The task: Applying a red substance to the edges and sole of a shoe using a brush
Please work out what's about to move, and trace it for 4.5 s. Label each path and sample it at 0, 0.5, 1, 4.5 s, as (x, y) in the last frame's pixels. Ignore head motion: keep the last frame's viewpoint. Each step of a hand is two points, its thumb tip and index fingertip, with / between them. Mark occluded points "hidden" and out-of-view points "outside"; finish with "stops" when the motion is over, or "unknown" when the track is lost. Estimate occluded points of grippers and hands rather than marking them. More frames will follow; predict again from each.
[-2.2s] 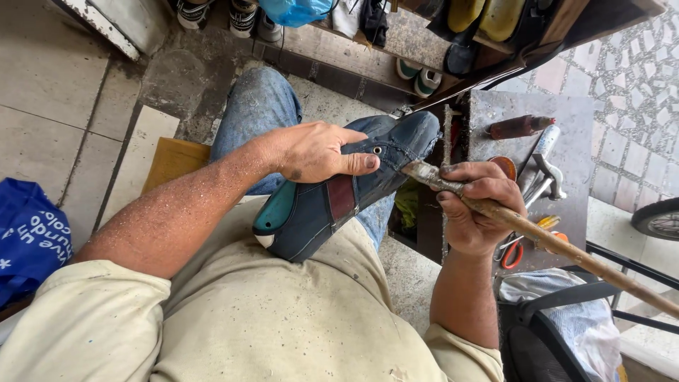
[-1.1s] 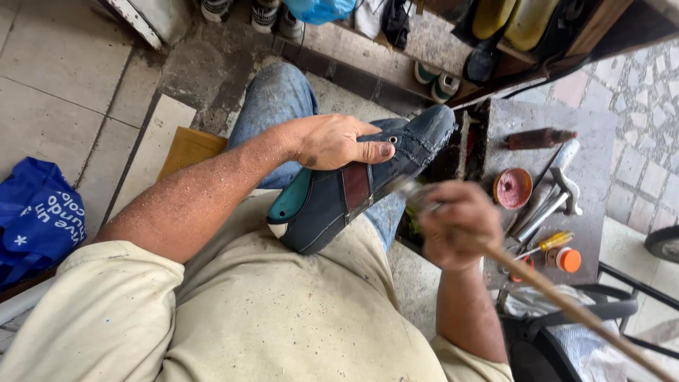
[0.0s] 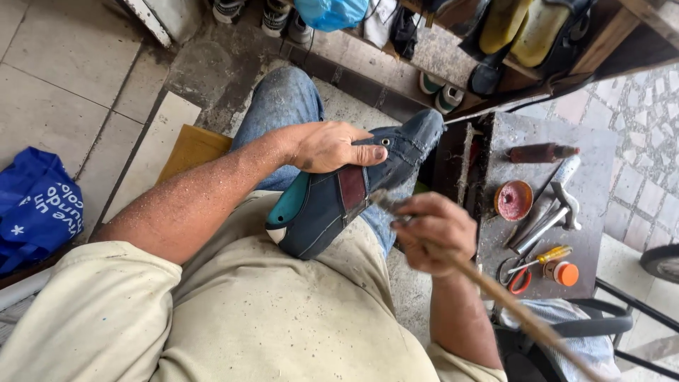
long wooden-handled brush: (493, 289) (495, 280) (643, 225) hidden
right hand: (400, 218)/(416, 228) (413, 208)/(418, 222) (475, 163)/(494, 168) unknown

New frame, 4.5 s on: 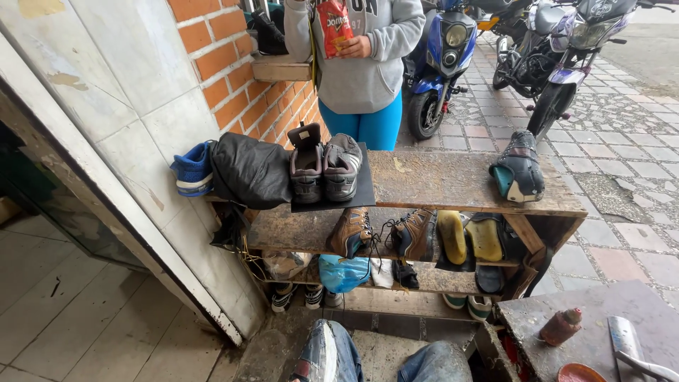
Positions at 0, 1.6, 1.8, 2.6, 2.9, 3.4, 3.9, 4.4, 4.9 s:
navy sneaker with maroon patch: hidden (317, 378) (315, 379) outside (310, 381) outside (364, 363) (395, 365) (394, 377)

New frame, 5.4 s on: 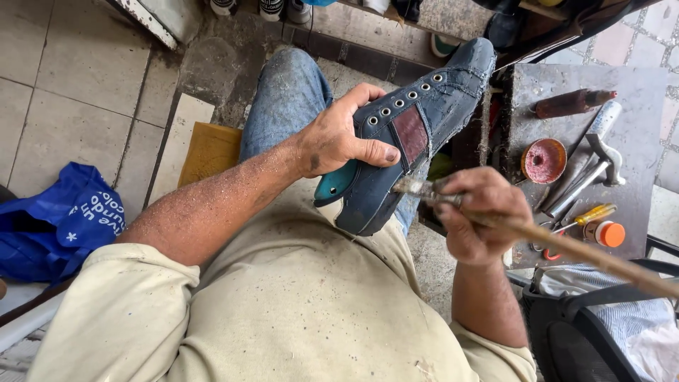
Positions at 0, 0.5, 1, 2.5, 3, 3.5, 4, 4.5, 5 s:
navy sneaker with maroon patch: (408, 138) (405, 139) (398, 143) (407, 105) (402, 104) (400, 132) (381, 160) (393, 151) (387, 138)
long wooden-handled brush: (546, 238) (590, 202) (574, 239) (566, 210) (560, 245) (589, 251) (655, 222) (668, 153) outside
left hand: (403, 158)/(398, 105) (398, 152)/(403, 109) (387, 157)/(398, 111) (415, 120)/(402, 84) (412, 114)/(395, 81) (395, 131)/(401, 105) (387, 137)/(387, 139) (356, 171)/(376, 119) (354, 175)/(370, 114)
right hand: (437, 211)/(464, 213) (470, 182)/(505, 184) (451, 198)/(474, 210) (438, 207)/(459, 210) (432, 205)/(450, 217) (430, 215)/(454, 216) (570, 173)/(582, 173) (570, 148)/(575, 155) (607, 159)/(608, 165)

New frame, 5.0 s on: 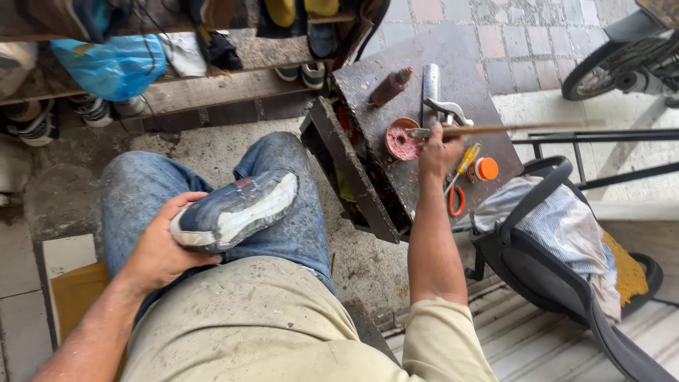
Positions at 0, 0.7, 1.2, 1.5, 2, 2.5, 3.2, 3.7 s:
navy sneaker with maroon patch: (237, 212) (241, 202) (236, 202) (237, 200) (237, 211) (251, 196) (218, 200) (214, 214)
long wooden-handled brush: (499, 128) (437, 130) (310, 101) (566, 180) outside (543, 207) (437, 283) (378, 221)
left hand: (221, 265)/(207, 199) (228, 239)/(213, 180) (221, 239)/(205, 184) (221, 236)/(206, 183) (226, 242)/(208, 189) (237, 244)/(220, 182) (236, 233)/(210, 172) (228, 253)/(214, 196)
right hand: (439, 126)/(442, 130) (362, 184)/(367, 167) (305, 221)/(297, 194) (469, 231)/(480, 203) (607, 187)/(628, 151) (428, 235)/(441, 211) (352, 275)/(374, 259) (291, 238)/(309, 218)

